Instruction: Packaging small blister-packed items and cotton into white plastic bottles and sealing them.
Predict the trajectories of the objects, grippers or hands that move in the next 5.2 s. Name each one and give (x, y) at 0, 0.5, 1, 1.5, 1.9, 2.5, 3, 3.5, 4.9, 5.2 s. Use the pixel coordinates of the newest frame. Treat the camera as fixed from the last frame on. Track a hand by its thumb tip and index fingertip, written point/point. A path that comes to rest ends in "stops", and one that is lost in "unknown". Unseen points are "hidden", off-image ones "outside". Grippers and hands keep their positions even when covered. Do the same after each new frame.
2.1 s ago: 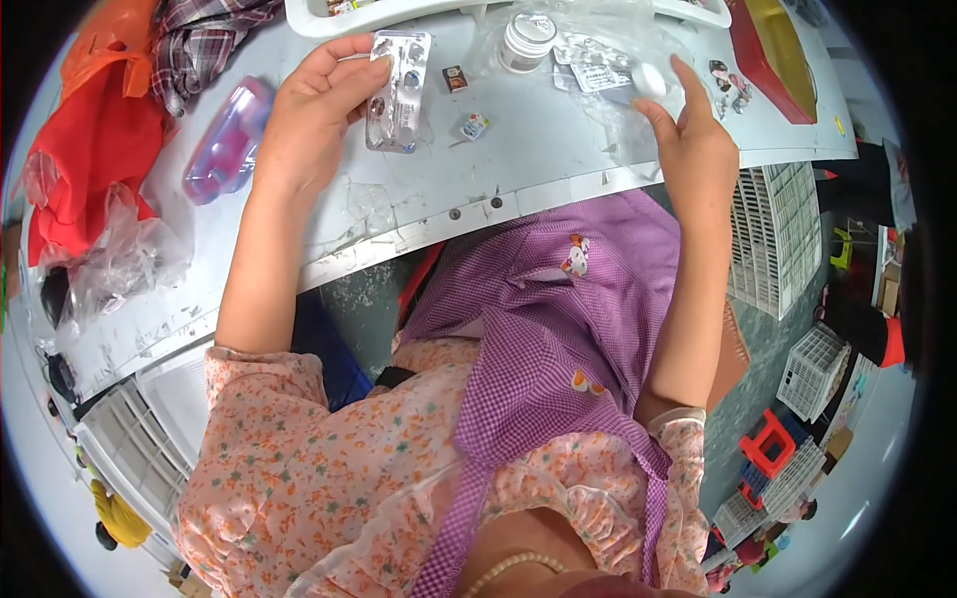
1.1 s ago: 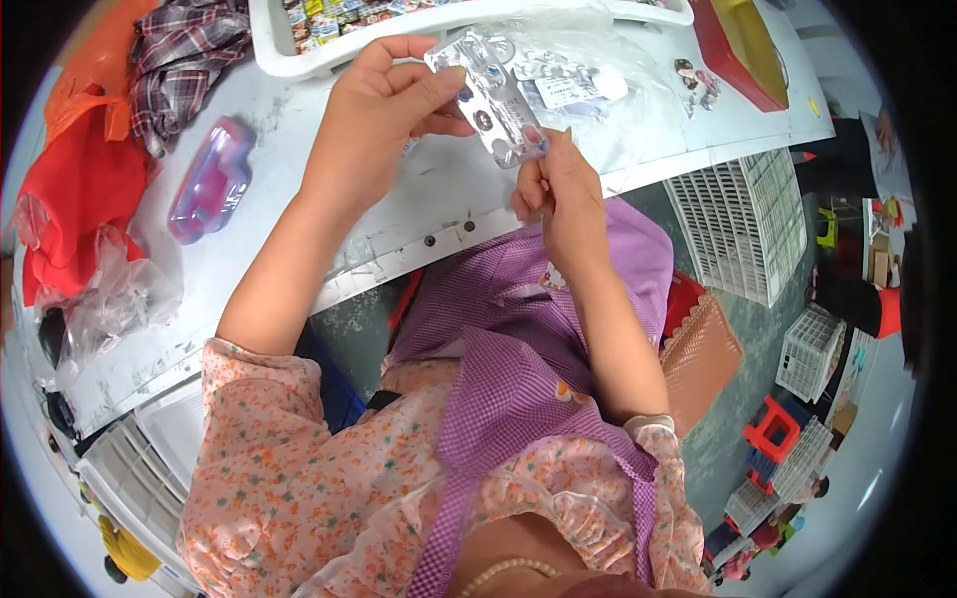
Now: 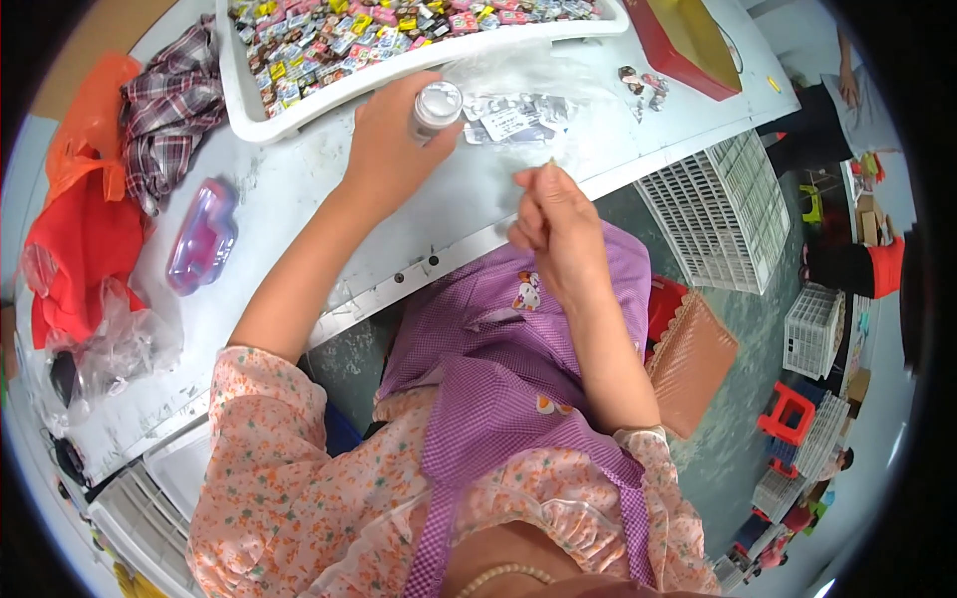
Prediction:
white plastic pill bottle: (435, 112) (470, 148) (448, 160) (463, 181) (470, 182) (474, 197) (465, 196) (468, 202) (463, 189) (469, 189)
left hand: (451, 135)/(439, 77) (442, 158)/(498, 119) (420, 174)/(480, 137) (431, 193)/(485, 157) (439, 201)/(493, 175) (454, 228)/(494, 210) (432, 209)/(481, 186) (437, 215)/(481, 183) (486, 225)/(480, 162) (484, 233)/(477, 162)
right hand: (550, 165)/(520, 180) (545, 147)/(482, 159) (544, 164)/(467, 179) (492, 193)/(475, 193) (481, 201)/(472, 192) (461, 204)/(456, 198) (463, 206)/(460, 198) (481, 207)/(471, 200) (490, 187)/(490, 166) (537, 177)/(511, 176)

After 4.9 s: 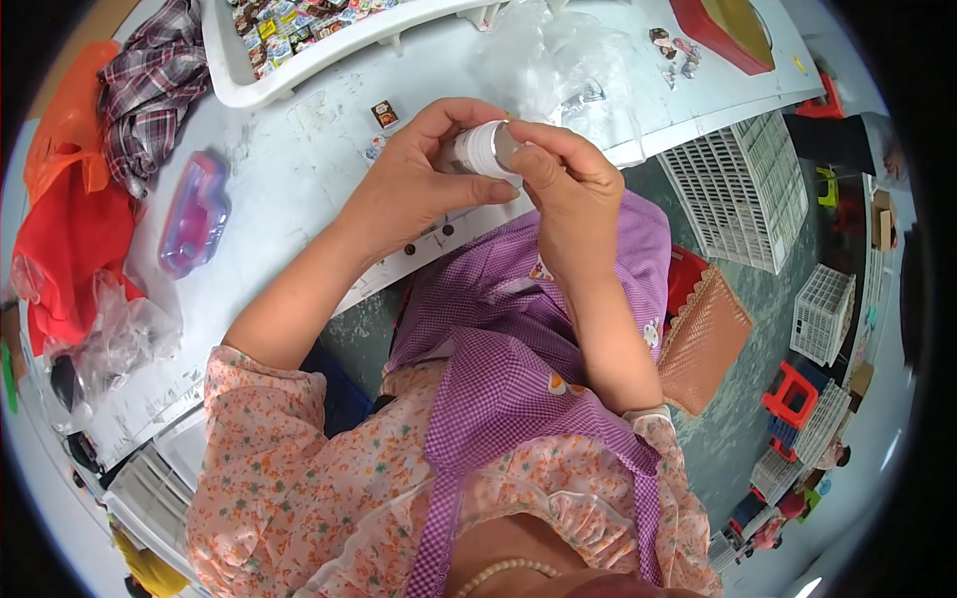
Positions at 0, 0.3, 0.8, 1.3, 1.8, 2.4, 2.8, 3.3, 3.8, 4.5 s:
white plastic pill bottle: (481, 151) (489, 151) (409, 86) (343, 42) (392, 85) (436, 95) (425, 91) (329, 40) (351, 53) (376, 66)
clear plastic bag: (559, 75) (559, 75) (522, 74) (510, 75) (523, 64) (530, 82) (517, 82) (464, 96) (464, 102) (450, 114)
left hand: (507, 193)/(501, 121) (505, 201)/(498, 121) (420, 109)/(408, 48) (320, 60)/(317, 8) (378, 118)/(395, 33) (442, 105)/(433, 52) (427, 98)/(413, 47) (304, 35)/outside (317, 48)/(346, 9) (362, 59)/(375, 29)
right hand: (514, 150)/(512, 126) (569, 142)/(539, 139) (628, 143)/(594, 143) (586, 153)/(582, 138) (499, 114)/(510, 100) (592, 160)/(604, 131) (519, 177)/(512, 155) (569, 145)/(579, 111) (527, 85)/(536, 74) (511, 51)/(518, 42)

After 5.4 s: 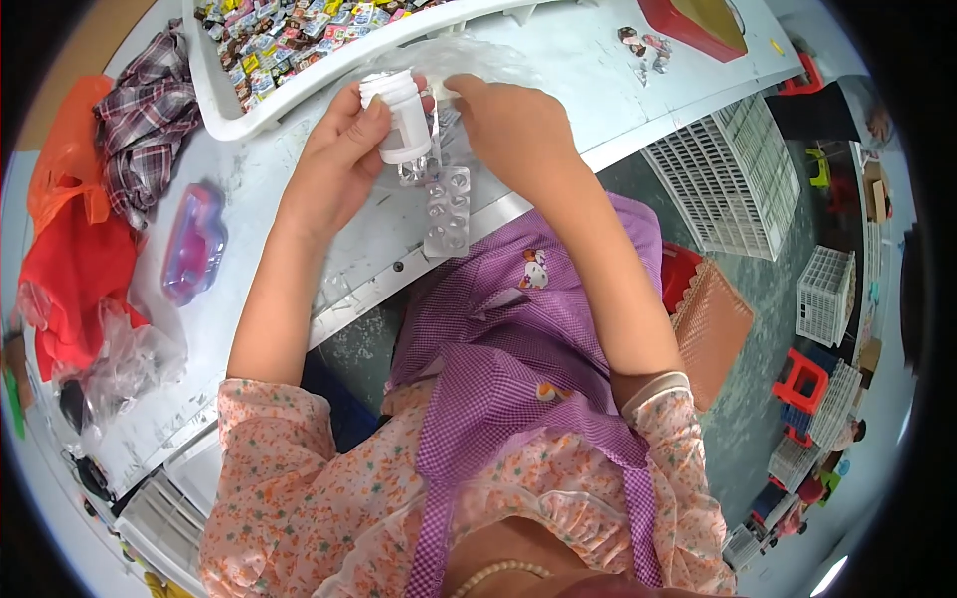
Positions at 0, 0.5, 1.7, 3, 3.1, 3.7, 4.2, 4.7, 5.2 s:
white plastic pill bottle: (396, 117) (395, 119) (389, 106) (436, 136) (420, 126) (442, 146) (473, 226) (484, 245) (476, 267)
white bottle cap: (444, 90) hidden (566, 126) (594, 131) (579, 135) (520, 166) (497, 218) (510, 238) (507, 260)
left hand: (381, 100)/(402, 79) (380, 105)/(394, 84) (385, 105)/(384, 66) (431, 176)/(416, 99) (431, 170)/(408, 99) (456, 205)/(450, 117) (473, 268)/(484, 168) (484, 291)/(510, 200) (491, 323)/(489, 198)
right hand: (462, 111)/(458, 92) (437, 86)/(446, 73) (581, 113)/(582, 140) (570, 152)/(590, 112) (559, 161)/(579, 115) (524, 220)/(546, 136) (522, 280)/(533, 206) (511, 275)/(513, 248) (520, 284)/(528, 222)

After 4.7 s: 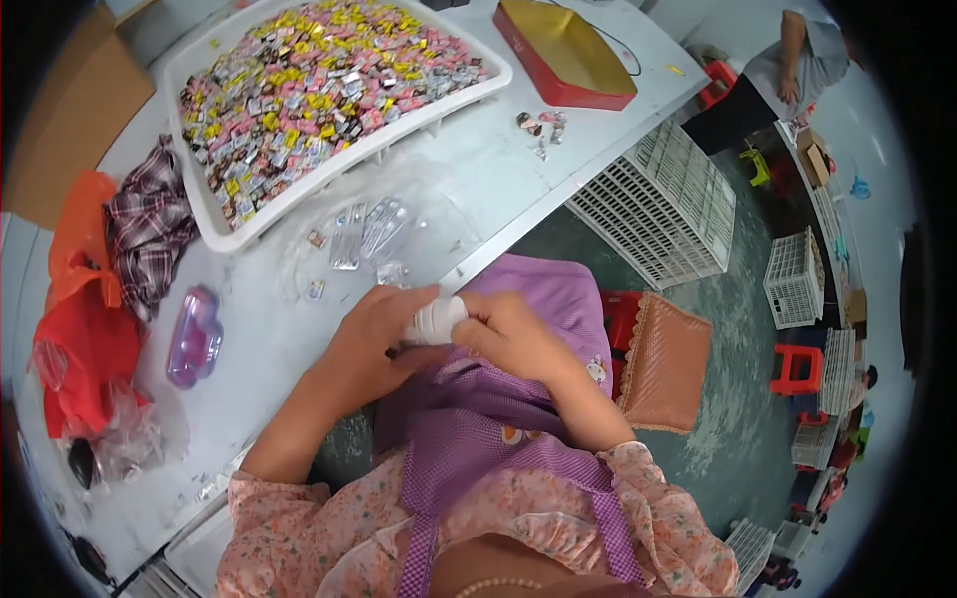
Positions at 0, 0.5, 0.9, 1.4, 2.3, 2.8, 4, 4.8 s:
white plastic pill bottle: (426, 324) (422, 342) (423, 335) (428, 362) (389, 201) (374, 202) stops
white bottle cap: (450, 317) (450, 333) (451, 324) (457, 351) (415, 244) (397, 196) stops
left hand: (431, 360)/(432, 283) (437, 382)/(420, 285) (439, 373)/(422, 279) (438, 387)/(437, 305) (382, 219)/(391, 183) (488, 166)/(501, 143) (490, 163)/(504, 148) (354, 296)/(337, 253)
right hand: (445, 341)/(446, 321) (455, 347)/(451, 297) (471, 350)/(455, 289) (457, 381)/(446, 328) (534, 266)/(534, 265) (510, 281)/(514, 281) stops

